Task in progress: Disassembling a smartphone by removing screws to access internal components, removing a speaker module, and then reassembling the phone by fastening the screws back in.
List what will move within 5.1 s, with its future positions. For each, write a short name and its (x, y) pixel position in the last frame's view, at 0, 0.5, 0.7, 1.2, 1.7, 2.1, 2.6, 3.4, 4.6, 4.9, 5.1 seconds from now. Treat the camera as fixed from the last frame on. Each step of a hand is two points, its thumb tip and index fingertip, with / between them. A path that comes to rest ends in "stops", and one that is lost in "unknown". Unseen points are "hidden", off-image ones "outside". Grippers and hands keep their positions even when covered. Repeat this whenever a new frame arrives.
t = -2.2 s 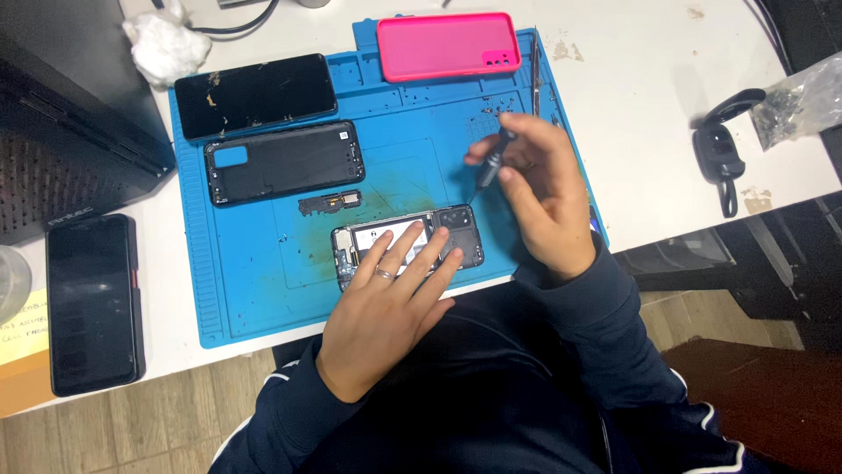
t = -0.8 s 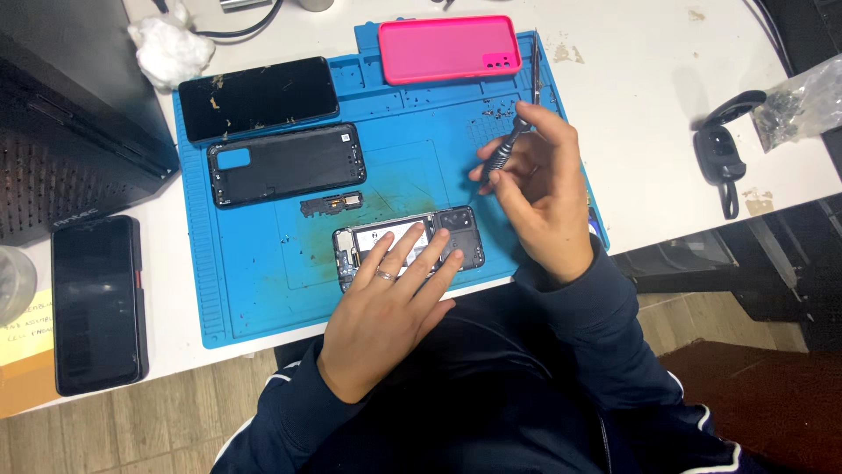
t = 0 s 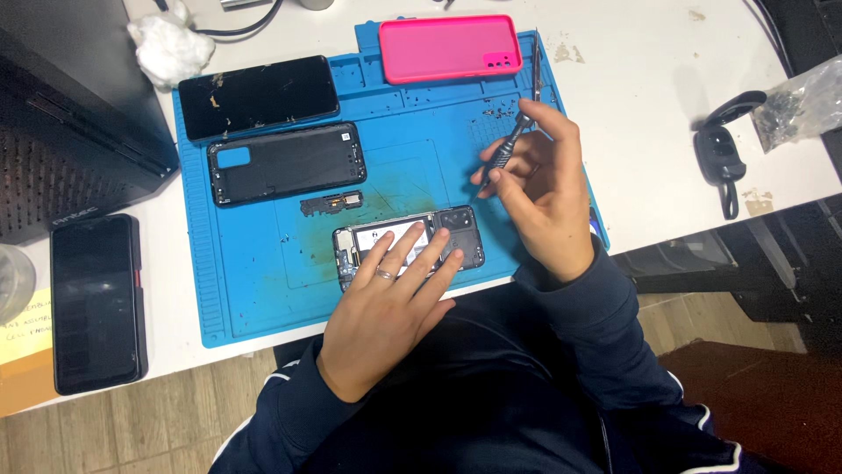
black precision screwdriver: (501, 155) (495, 162) (493, 166) (497, 163) (497, 159) (510, 151) (497, 145) (483, 159) (463, 166) stops
right hand: (495, 171)/(522, 110) (487, 180)/(507, 132) (486, 187)/(501, 137) (517, 172)/(513, 119) (488, 171)/(514, 114) (498, 164)/(540, 105) (482, 159)/(522, 114) (472, 172)/(501, 116) (475, 168)/(466, 128) (466, 173)/(462, 128) (443, 193)/(466, 130)

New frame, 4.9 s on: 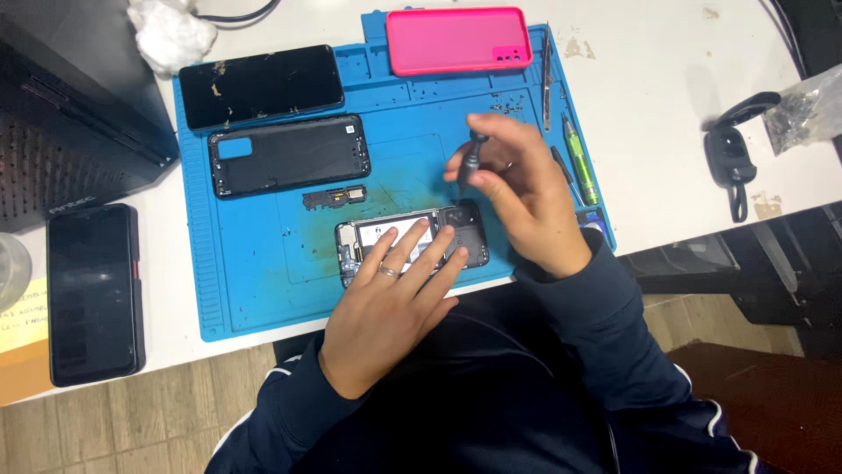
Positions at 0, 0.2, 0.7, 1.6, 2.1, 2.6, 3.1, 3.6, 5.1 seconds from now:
black precision screwdriver: (468, 163) (472, 166) (471, 159) (473, 163) (480, 156) (478, 161) (476, 158) (481, 154) (482, 153)
right hand: (474, 172)/(471, 125) (449, 192)/(475, 128) (470, 172)/(476, 117) (466, 183)/(479, 125) (471, 173)/(490, 112) (463, 191)/(491, 118) (474, 174)/(483, 115) (476, 165)/(496, 109) (476, 167)/(497, 111)

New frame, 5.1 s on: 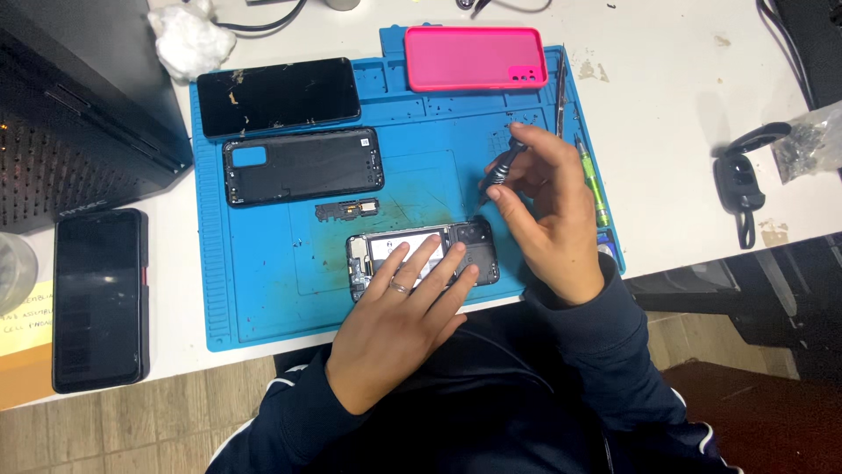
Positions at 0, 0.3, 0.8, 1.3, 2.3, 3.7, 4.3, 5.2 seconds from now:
black precision screwdriver: (500, 171) (489, 168) (498, 169) (491, 180) (480, 193) (494, 176) (499, 173) (492, 184)
right hand: (492, 185)/(517, 131) (484, 180)/(499, 121) (492, 179)/(514, 123) (500, 190)/(502, 144) (492, 199)/(483, 157) (489, 192)/(505, 135) (492, 190)/(513, 132) (491, 198)/(507, 145)

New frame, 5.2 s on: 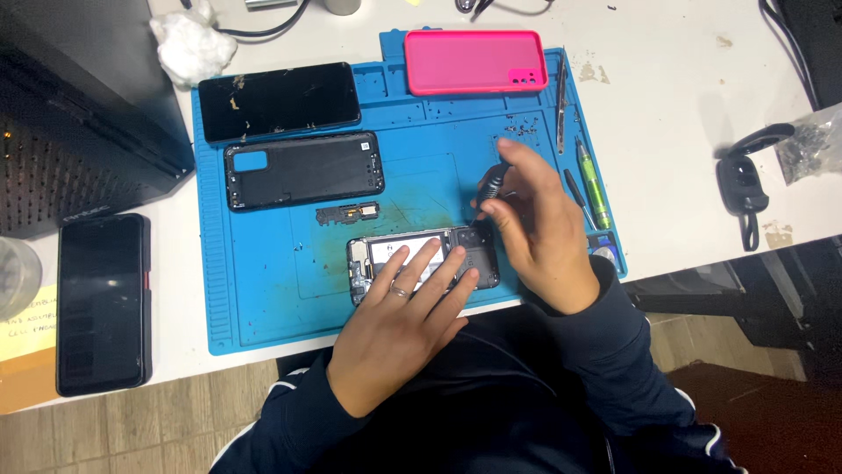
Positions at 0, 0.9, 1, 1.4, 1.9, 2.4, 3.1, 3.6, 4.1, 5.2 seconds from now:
black precision screwdriver: (491, 188) (544, 227) (539, 228) (520, 246) (522, 248) (524, 239) (526, 239) (532, 235) (528, 242) (515, 257)
right hand: (490, 202)/(505, 149) (531, 239)/(576, 190) (525, 242)/(571, 195) (526, 260)/(540, 221) (533, 253)/(539, 228) (501, 264)/(545, 212) (528, 262)/(551, 212) (533, 245)/(558, 209) (534, 248)/(553, 212) (547, 253)/(528, 247)

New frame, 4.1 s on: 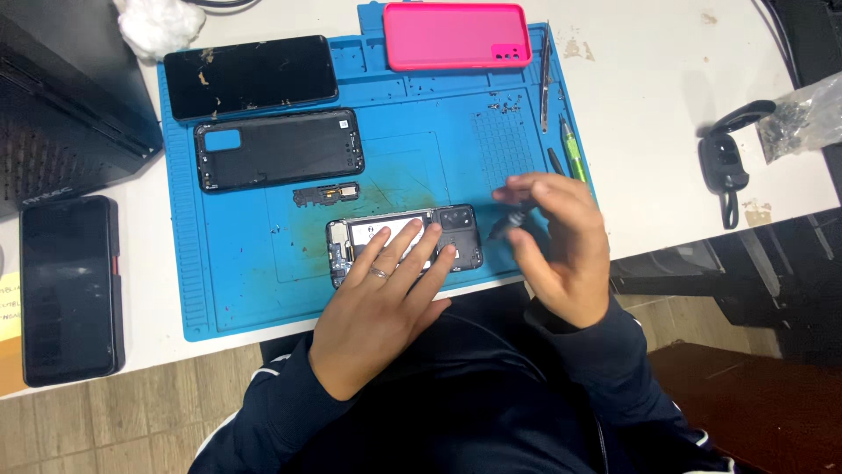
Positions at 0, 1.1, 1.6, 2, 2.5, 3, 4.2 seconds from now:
black precision screwdriver: (510, 221) (497, 236) (496, 233) (516, 213) (517, 213) (525, 211) (523, 171)
right hand: (517, 227)/(535, 189) (530, 232)/(510, 225) (531, 227)/(511, 215) (514, 223)/(545, 181) (515, 223)/(548, 181) (521, 221)/(558, 178) (520, 177)/(560, 128)

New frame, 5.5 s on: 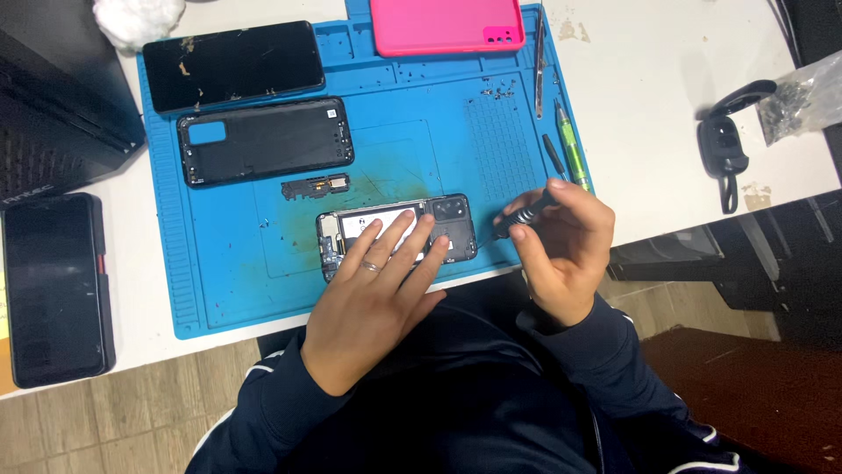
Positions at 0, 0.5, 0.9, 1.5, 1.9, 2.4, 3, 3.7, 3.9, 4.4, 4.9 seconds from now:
black precision screwdriver: (520, 217) (504, 229) (503, 227) (494, 224) (498, 225) (500, 224) (504, 225) (508, 232) (506, 226) (506, 221) (510, 218)
right hand: (515, 224)/(552, 191) (506, 247)/(533, 203) (514, 236)/(525, 200) (519, 220)/(506, 194) (515, 230)/(511, 204) (489, 239)/(517, 196) (502, 234)/(524, 197) (528, 228)/(534, 205) (510, 234)/(532, 202) (503, 231)/(528, 185) (508, 232)/(538, 191)

